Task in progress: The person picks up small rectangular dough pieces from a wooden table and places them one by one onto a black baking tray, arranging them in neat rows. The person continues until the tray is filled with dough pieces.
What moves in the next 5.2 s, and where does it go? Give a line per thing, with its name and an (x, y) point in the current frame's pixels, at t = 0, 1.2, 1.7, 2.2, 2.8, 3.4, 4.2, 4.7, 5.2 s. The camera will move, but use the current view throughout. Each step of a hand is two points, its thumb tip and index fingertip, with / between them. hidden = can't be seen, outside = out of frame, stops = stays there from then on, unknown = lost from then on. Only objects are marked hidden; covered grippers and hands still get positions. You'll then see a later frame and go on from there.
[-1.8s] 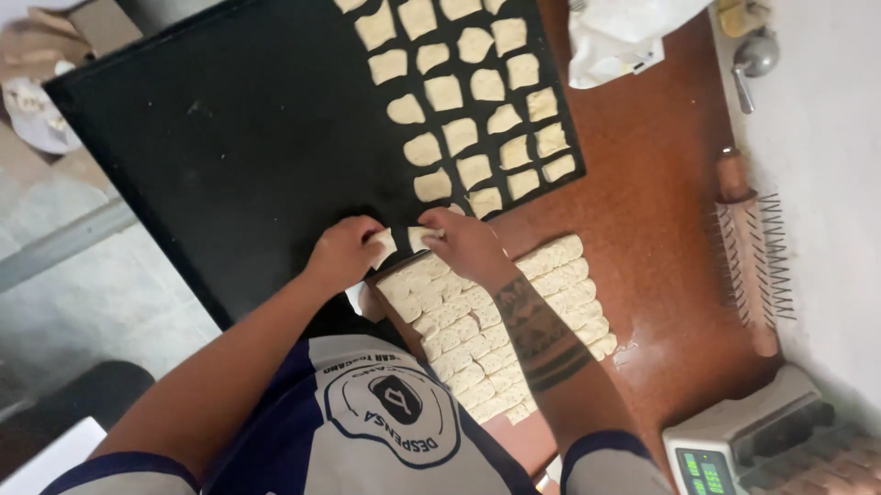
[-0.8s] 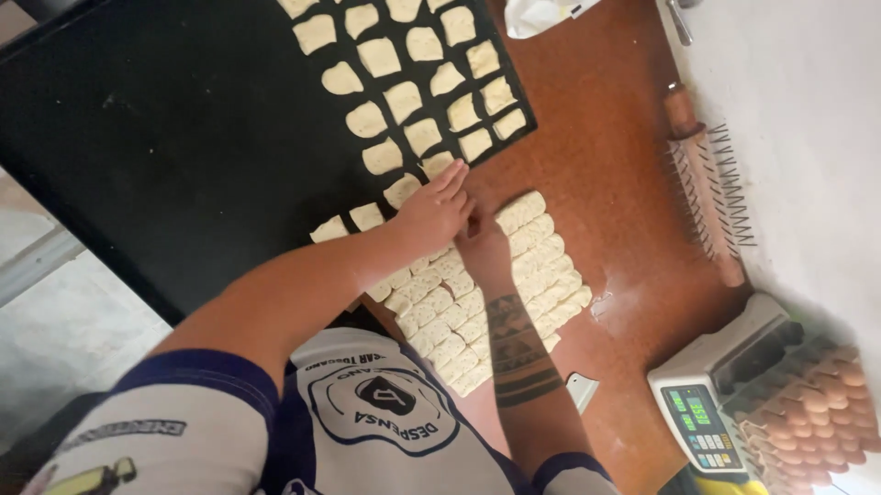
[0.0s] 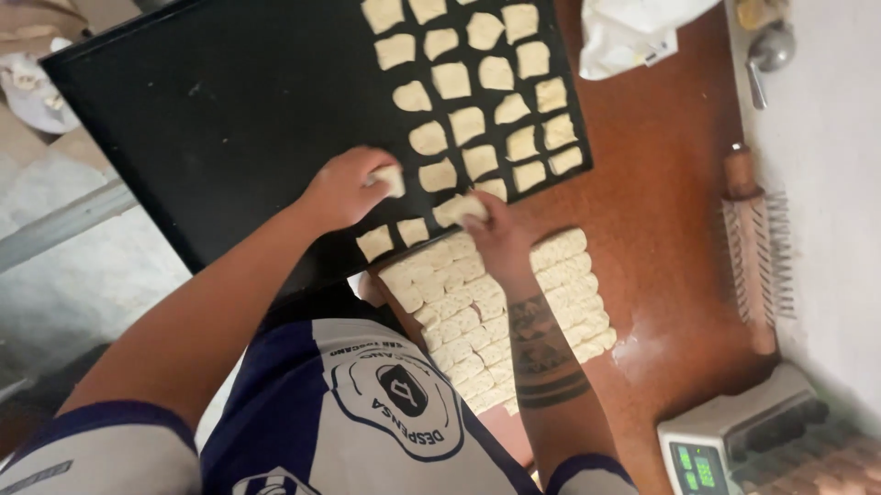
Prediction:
dough piece: (388, 180) (355, 207) stops
dough piece: (471, 209) (395, 196) stops
dough piece: hidden hidden (447, 212) (346, 167) stops
dough piece: hidden (472, 273) (501, 222) (373, 160) (381, 154) stops
dough piece: hidden hidden hidden hidden hidden (410, 197) (327, 118) stops
dough piece: hidden hidden hidden hidden hidden (480, 223) (366, 110) stops
left hand: (393, 186)/(396, 162) (481, 247)/(477, 249) (439, 216)/(441, 198) (339, 174)/(337, 151) (447, 266)/(443, 265) (403, 206)/(402, 189) (348, 148)/(339, 118) (421, 271)/(416, 272) (429, 272)/(420, 261)
right hand: (457, 223)/(468, 199) (461, 283)/(477, 273) (496, 231)/(504, 212) (381, 159)/(378, 139) (446, 286)/(464, 268) (479, 223)/(485, 217) (405, 145)/(413, 122) (423, 298)/(441, 280) (447, 284)/(462, 278)

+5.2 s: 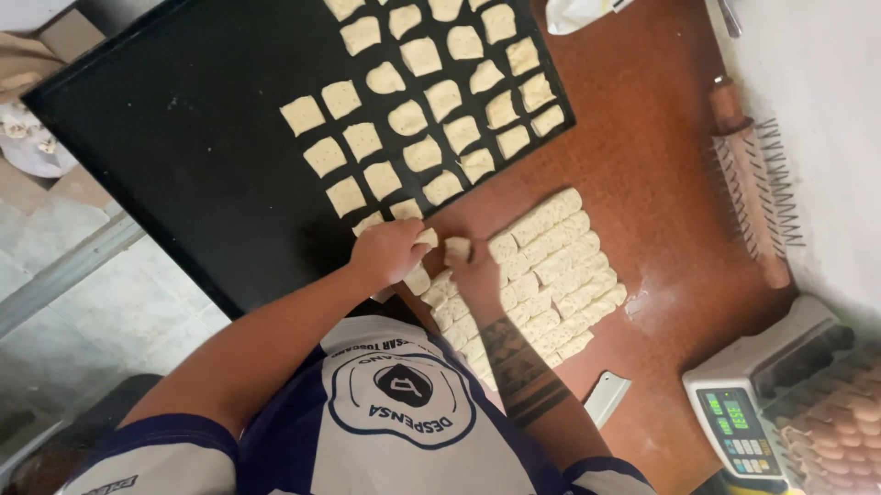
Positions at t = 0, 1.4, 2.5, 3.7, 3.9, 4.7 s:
dough piece: (427, 239) (266, 66) stops
dough piece: (457, 249) (306, 47) stops
dough piece: hidden hidden (335, 25) outside stops
left hand: (425, 247)/(415, 239) (376, 230)/(374, 233) (220, 28)/outside (549, 222)/(570, 208) (583, 206)/(597, 198) (564, 221)/(571, 209)
right hand: (444, 256)/(459, 250) (406, 195)/(418, 197) (319, 21)/(325, 12) (582, 215)/(599, 207) (573, 222)/(587, 216) (565, 232)/(580, 220)

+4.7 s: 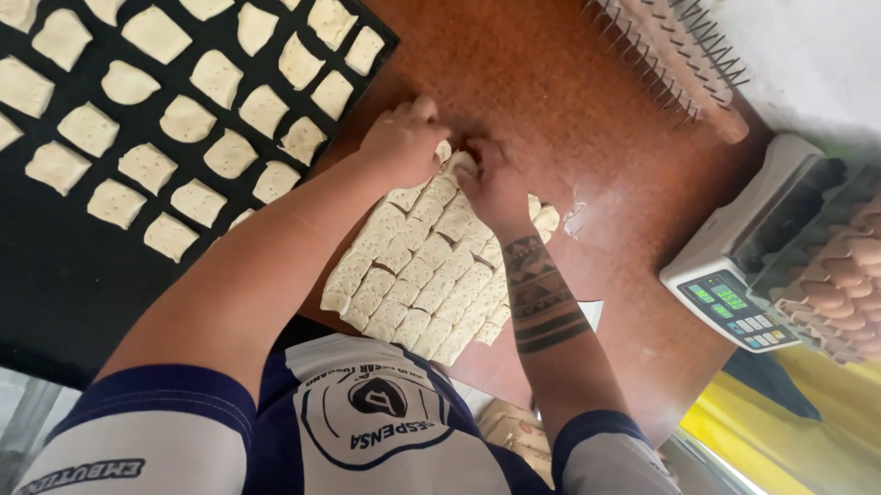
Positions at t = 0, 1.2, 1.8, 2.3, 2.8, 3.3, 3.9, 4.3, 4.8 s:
dough piece: hidden (427, 184) (301, 237) (148, 328) (177, 329) (167, 331) stops
dough piece: hidden (448, 192) (422, 211) (189, 297) (180, 312) (188, 300) stops
dough piece: hidden hidden (301, 234) (148, 325) (142, 321) (136, 318) (123, 305) (118, 314) (118, 314)
dough piece: hidden hidden (421, 209) (185, 295) (176, 289) (167, 283) (146, 281) stops
dough piece: (443, 150) hidden (299, 231) (145, 323) (138, 320) (132, 316) (115, 300) (81, 279) (77, 289)
dough piece: (463, 164) hidden (423, 205) (193, 288) (185, 281) (177, 274) (142, 252) (107, 250) (106, 254)
left hand: (437, 166)/(442, 148) (414, 196)/(432, 165) (283, 250)/(287, 214) (108, 345)/(106, 316) (144, 351)/(124, 338) (99, 341)/(82, 320) (72, 322)/(55, 313) (38, 292)/outside (302, 222)/(301, 210)
right hand: (452, 176)/(465, 155) (437, 205)/(450, 186) (410, 220)/(412, 197) (146, 319)/(137, 298) (149, 341)/(125, 328) (120, 312)/(97, 296) (80, 286)/(58, 269) (41, 265)/(14, 241) (399, 215)/(410, 190)

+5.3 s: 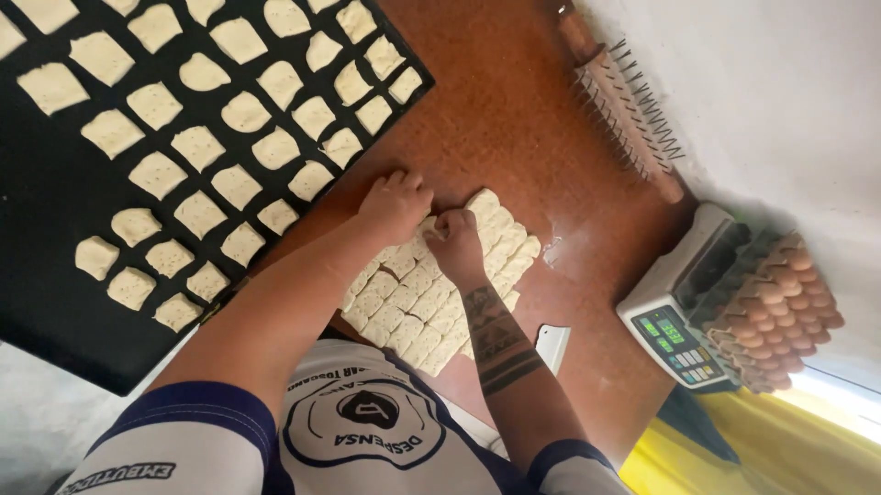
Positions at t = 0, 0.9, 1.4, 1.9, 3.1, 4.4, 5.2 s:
dough piece: hidden hidden (368, 204) (16, 258) (37, 215) stops
dough piece: (434, 228) (459, 236) (447, 233) (202, 205) (79, 181) stops
dough piece: hidden hidden hidden hidden hidden (399, 263) (201, 178)
dough piece: hidden hidden hidden hidden hidden (399, 260) (204, 173)
left hand: (423, 207)/(423, 200) (429, 206)/(426, 206) (376, 215)/(375, 201) (13, 264)/(10, 238) (364, 236)/(387, 212) (383, 255)/(389, 239) (9, 204)/outside
right hand: (425, 236)/(441, 224) (463, 236)/(468, 229) (453, 233)/(456, 224) (187, 208)/(182, 187) (405, 248)/(415, 216) (396, 276)/(403, 258) (180, 179)/(174, 156)

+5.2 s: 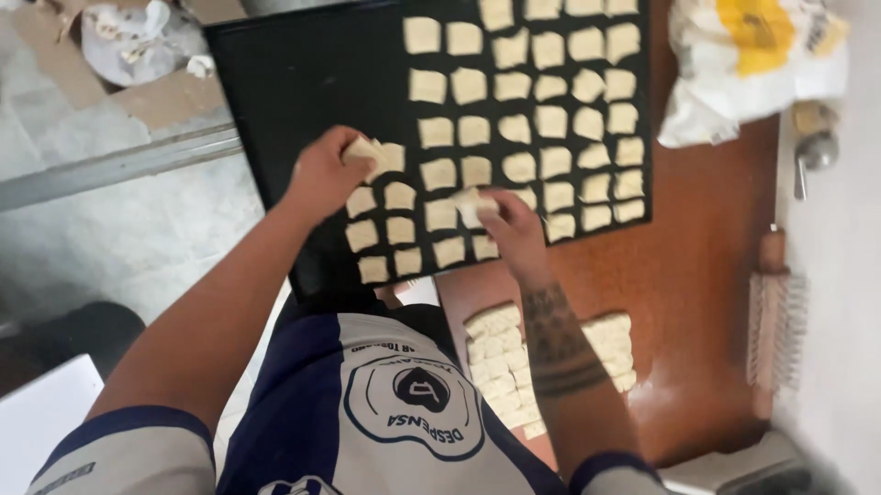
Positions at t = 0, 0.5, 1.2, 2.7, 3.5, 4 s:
dough piece: (363, 157) (351, 122) (344, 122) (344, 122) (344, 122) hidden
dough piece: (474, 209) (380, 122) (384, 119) (384, 119) (384, 119) hidden
dough piece: (362, 151) (348, 115) (343, 76) (331, 72) stops
dough piece: (475, 205) (382, 118) (371, 72) (375, 73) (375, 73) hidden
dough piece: hidden hidden hidden (534, 288) (326, 23) (325, 2)
dough piece: hidden hidden hidden (556, 323) (354, 20) outside
left hand: (371, 164)/(366, 139) (344, 123)/(337, 100) (332, 60)/(340, 52) (531, 295)/(533, 278) (321, 34)/(322, 22) (409, 95)/(415, 49)
right hand: (481, 213)/(485, 194) (378, 108)/(374, 96) (369, 52)/(355, 30) (551, 322)/(554, 318) (371, 23)/(364, 14) (436, 194)/(442, 179)

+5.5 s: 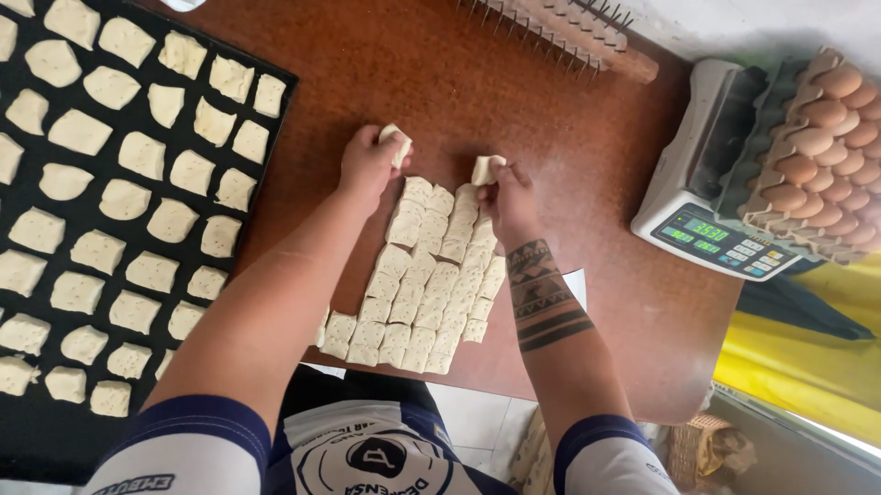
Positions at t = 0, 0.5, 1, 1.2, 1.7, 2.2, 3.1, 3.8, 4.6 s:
dough piece: hidden hidden hidden (413, 212) (413, 216) (343, 251) (128, 452) (124, 457) (119, 462)
dough piece: hidden (422, 198) (402, 170) (413, 211) (413, 214) (344, 247) (134, 444) (99, 463) (76, 446)
dough piece: (395, 143) (422, 195) (402, 164) (413, 208) (413, 211) (341, 245) (118, 452) (78, 472) (44, 424)
small stack of dough pieces: (486, 169) (440, 199) (471, 181) (440, 216) (438, 223) (437, 238) (83, 446) (148, 404) (108, 429)
left hand: (408, 142)/(401, 137) (415, 206)/(419, 192) (409, 165)/(398, 150) (415, 216)/(421, 201) (417, 228)/(419, 195) (341, 255)/(336, 227) (127, 464)/(117, 445) (88, 476)/(71, 465) (50, 430)/(21, 419)
right hand: (489, 170)/(489, 171) (431, 218)/(442, 195) (470, 183)/(476, 170) (438, 220)/(439, 202) (429, 233)/(440, 212) (435, 244)/(439, 218) (92, 454)/(82, 429) (149, 407)/(148, 387) (104, 434)/(108, 409)

